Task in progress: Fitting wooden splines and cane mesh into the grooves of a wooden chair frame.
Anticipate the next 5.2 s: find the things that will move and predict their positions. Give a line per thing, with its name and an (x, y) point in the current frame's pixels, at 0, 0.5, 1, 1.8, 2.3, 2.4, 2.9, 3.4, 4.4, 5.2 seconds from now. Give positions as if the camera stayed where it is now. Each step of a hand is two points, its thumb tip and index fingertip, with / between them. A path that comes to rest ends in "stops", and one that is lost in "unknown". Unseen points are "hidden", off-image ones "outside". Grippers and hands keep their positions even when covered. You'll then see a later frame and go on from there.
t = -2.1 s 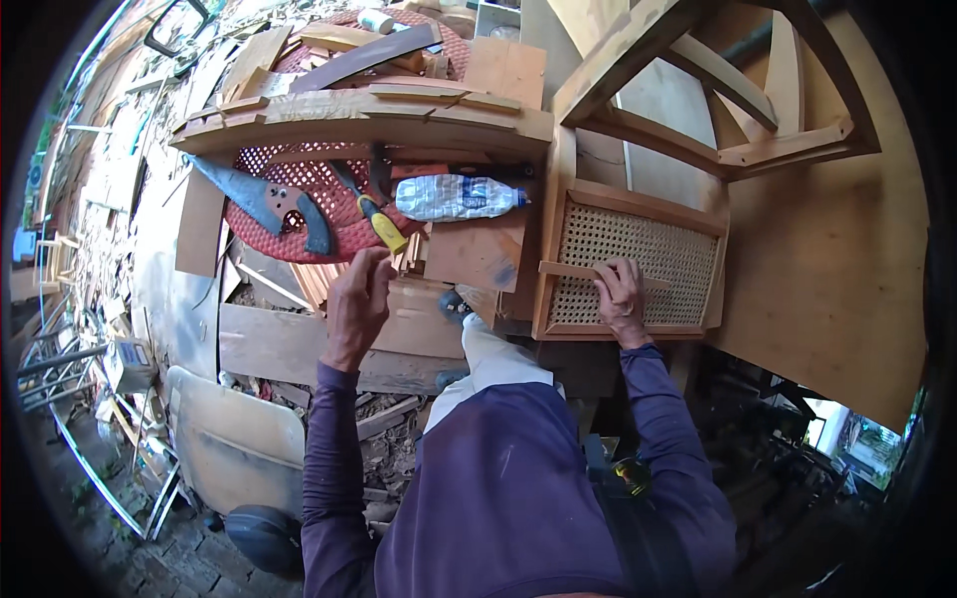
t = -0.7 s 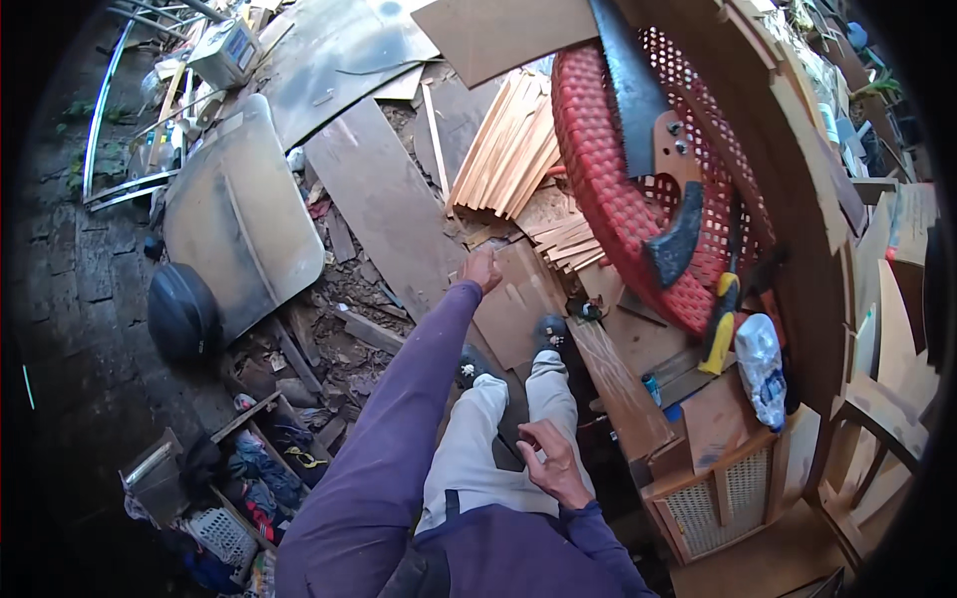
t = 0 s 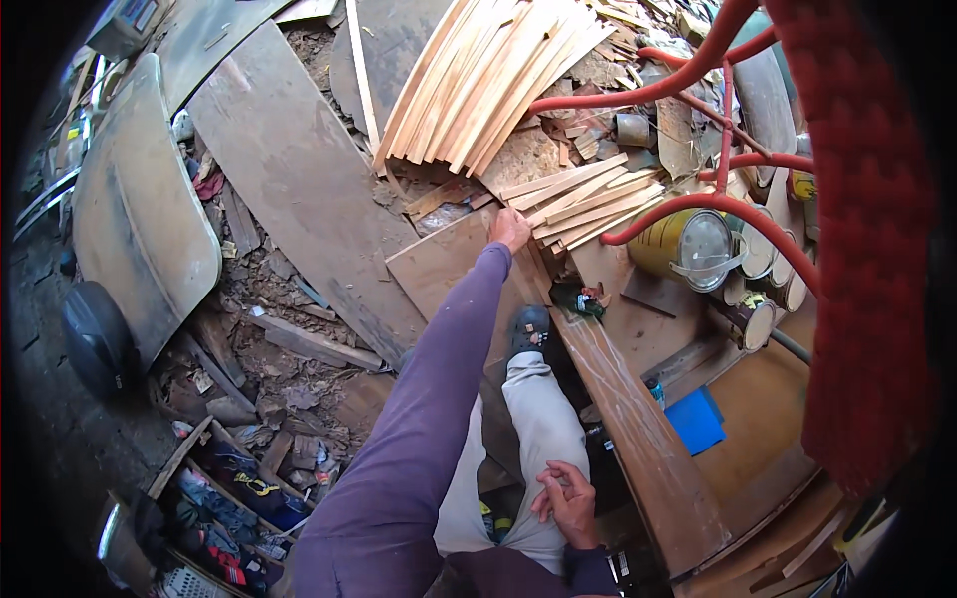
wooden strip with mitered ends: hidden (510, 480) outside outside (745, 568) (744, 565) (744, 560) (744, 561) (737, 534) (745, 558)
short yellow pencil: hidden hidden (822, 580) outside outside outside (733, 592) (747, 567) hidden (742, 588)
left hand: (521, 224)/(514, 225) (440, 547)/(430, 542) outside (680, 567)/(693, 560) outside outside outside/(723, 590) (745, 567)/(760, 562) (732, 547)/(742, 542) (740, 594)/(758, 580)
right hand: (543, 480)/(544, 465) (516, 491)/(507, 458) outside (733, 593)/(752, 589) (738, 555)/(756, 552) (737, 551)/(755, 548) (737, 547)/(755, 545) (739, 546)/(757, 544) (726, 522)/(750, 505) (739, 541)/(756, 540)

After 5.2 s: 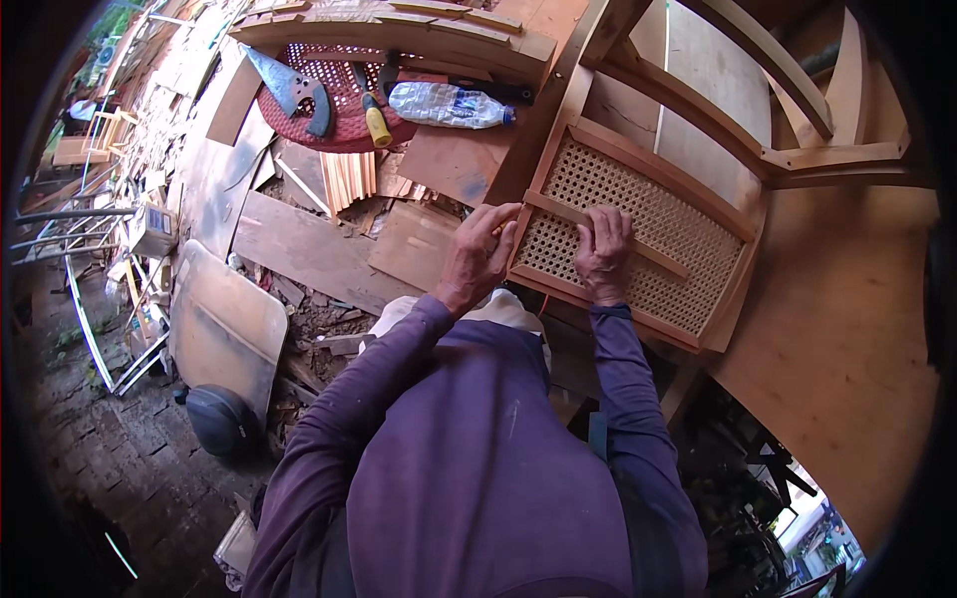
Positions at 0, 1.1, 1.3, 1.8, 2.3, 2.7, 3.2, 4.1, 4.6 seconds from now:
wooden strip with mitered ends: (624, 241) (629, 244) (632, 242) (630, 245) (625, 242) (630, 239) (628, 242) (631, 243) (651, 230)
short yellow pencil: (505, 221) (554, 214) hidden hidden hidden hidden hidden hidden hidden
left hand: (511, 226)/(519, 208) (547, 217)/(555, 206) (548, 218)/(555, 205) (633, 246)/(638, 232) (637, 254)/(641, 245) (514, 190)/(516, 193) (535, 225)/(541, 207) (527, 241)/(537, 227) (556, 277)/(563, 269)
right hand: (581, 228)/(586, 213) (571, 225)/(579, 208) (566, 221)/(570, 201) (553, 221)/(570, 203) (540, 223)/(550, 202) (560, 222)/(568, 205) (564, 221)/(570, 206) (565, 221)/(570, 205) (601, 206)/(601, 189)

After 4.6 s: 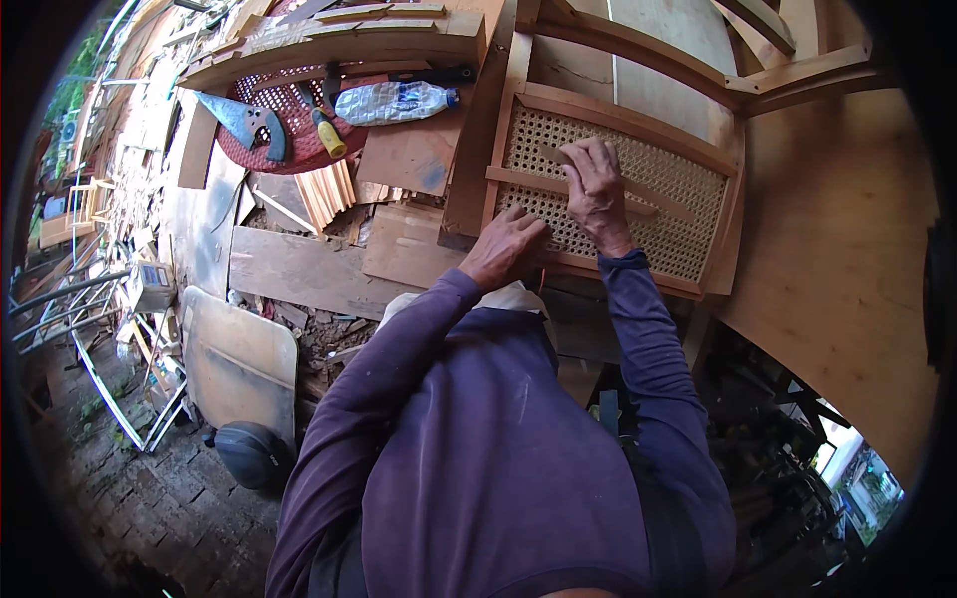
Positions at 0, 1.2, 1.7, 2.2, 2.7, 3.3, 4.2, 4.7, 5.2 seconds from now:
flat wooden strip with a square end: (565, 187) (565, 187) (571, 175) (590, 187) (600, 189) (578, 178) (307, 95) (246, 67) (194, 56)
short yellow pencil: hidden hidden hidden hidden (527, 235) (488, 236) (381, 214) (295, 133) (312, 116)
left hand: (538, 247)/(543, 238) (532, 241)/(536, 228) (520, 253)/(526, 242) (512, 251)/(520, 242) (507, 243)/(512, 235) (477, 247)/(481, 236) (393, 218)/(392, 211) (310, 146)/(304, 141) (324, 146)/(290, 120)
right hand: (567, 167)/(562, 150) (591, 172)/(594, 151) (574, 192)/(574, 177) (565, 203)/(570, 184) (584, 209)/(586, 190) (570, 199)/(570, 181) (397, 85)/(393, 79) (378, 60)/(359, 39) (301, 36)/(279, 26)

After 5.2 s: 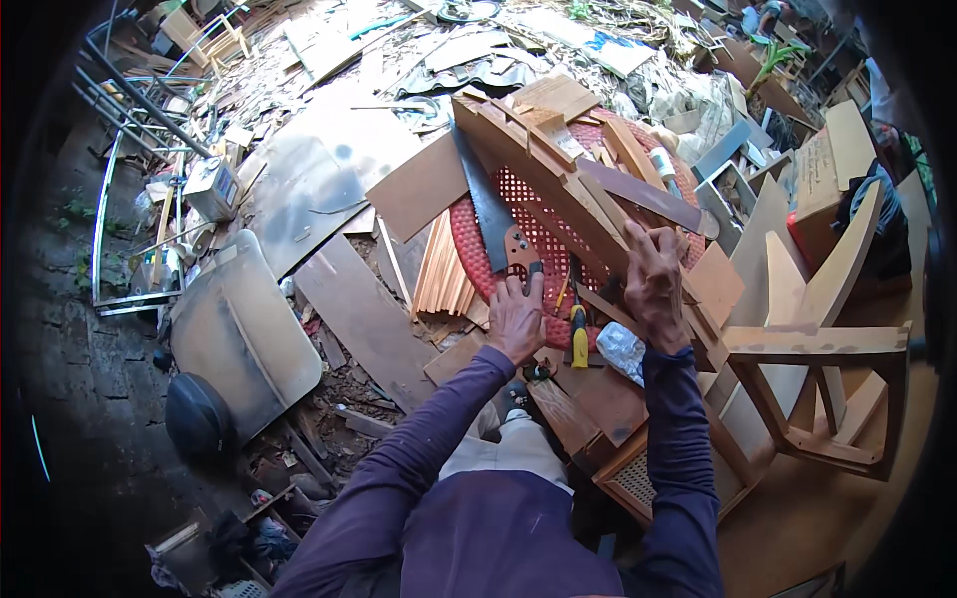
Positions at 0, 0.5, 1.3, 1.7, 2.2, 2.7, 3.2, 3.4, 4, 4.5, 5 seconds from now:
flat wooden strip with a square end: (625, 227) (589, 188) (584, 199) (560, 180) (564, 187) (564, 190) (574, 190) (574, 188) (598, 197) (573, 175) (567, 173)
hand saw with wooden handle: (501, 232) (453, 221) (452, 248) (386, 235) (343, 260) (360, 255) (352, 232) (351, 217) (338, 239) (455, 177) (506, 149)
left hand: (541, 315)/(534, 268) (478, 287)/(447, 247) (474, 341)/(457, 291) (424, 319)/(385, 297) (378, 273)/(363, 276) (386, 239)/(381, 239) (376, 232)/(373, 237) (376, 226)/(371, 230) (362, 255)/(357, 255) (453, 255)/(415, 226) (508, 231)/(489, 187)
right hand: (636, 251)/(631, 221) (605, 204)/(594, 187) (603, 223)/(588, 199) (570, 204)/(563, 180) (576, 224)/(583, 172) (570, 222)/(581, 175) (565, 215)/(574, 186) (564, 215)/(574, 183) (588, 202)/(591, 177) (582, 200)/(578, 180) (575, 193)/(571, 173)

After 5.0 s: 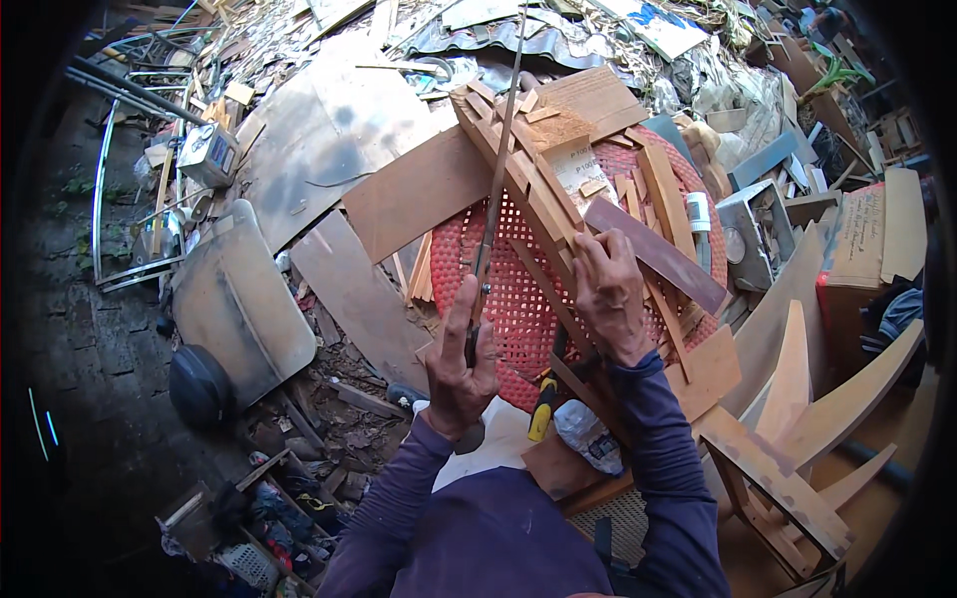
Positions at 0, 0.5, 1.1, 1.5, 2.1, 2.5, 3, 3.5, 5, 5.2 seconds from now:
flat wooden strip with a square end: (577, 233) (570, 226) (561, 204) stops
hand saw with wooden handle: (490, 232) (519, 217) (524, 216) (524, 216) (525, 218) (523, 222) (518, 255) (510, 274) (531, 190) (525, 214)
left hand: (482, 328)/(462, 285) (508, 316)/(496, 271) (514, 318)/(504, 274) (517, 318)/(506, 274) (516, 320)/(505, 276) (515, 322)/(504, 277) (505, 365)/(497, 321) (496, 385)/(484, 347) (516, 297)/(509, 249) (514, 322)/(507, 275)
right hand: (582, 261)/(581, 237) (579, 259)/(579, 235) (551, 248)/(557, 197) (553, 249)/(554, 198) (547, 246)/(554, 199) (551, 242)/(554, 196) stops

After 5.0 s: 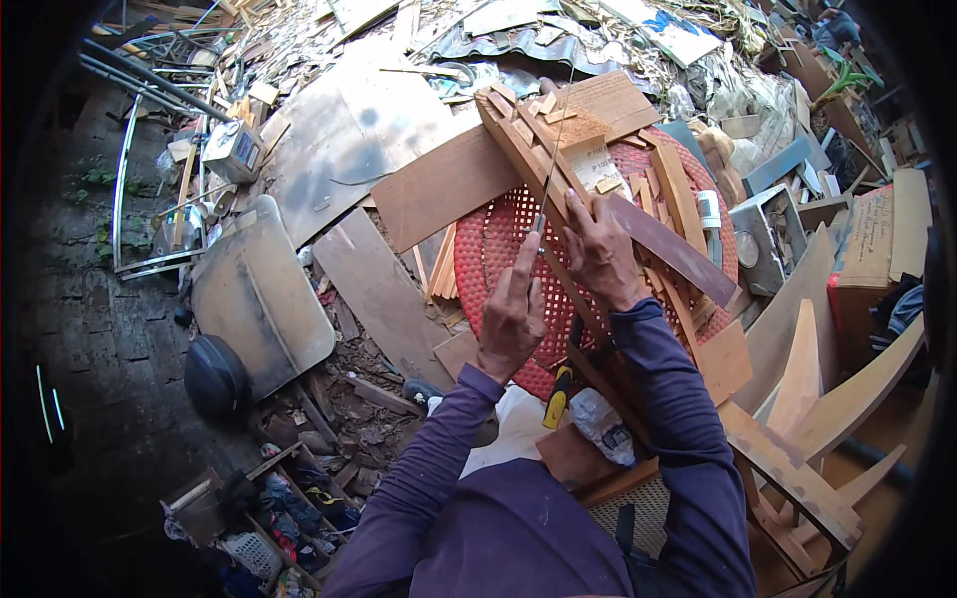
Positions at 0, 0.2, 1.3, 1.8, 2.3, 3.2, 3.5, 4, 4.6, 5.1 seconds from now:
hand saw with wooden handle: (549, 182) (544, 205) (522, 288) (524, 288) (539, 220) (548, 195) (542, 183) (542, 171) (547, 225) (546, 224)
left hand: (534, 283)/(528, 235) (532, 307)/(526, 260) (499, 394)/(495, 348) (505, 388)/(504, 340) (509, 347)/(510, 290) (518, 323)/(514, 265) (517, 315)/(514, 258) (527, 285)/(521, 230) (523, 335)/(519, 285) (522, 343)/(518, 292)

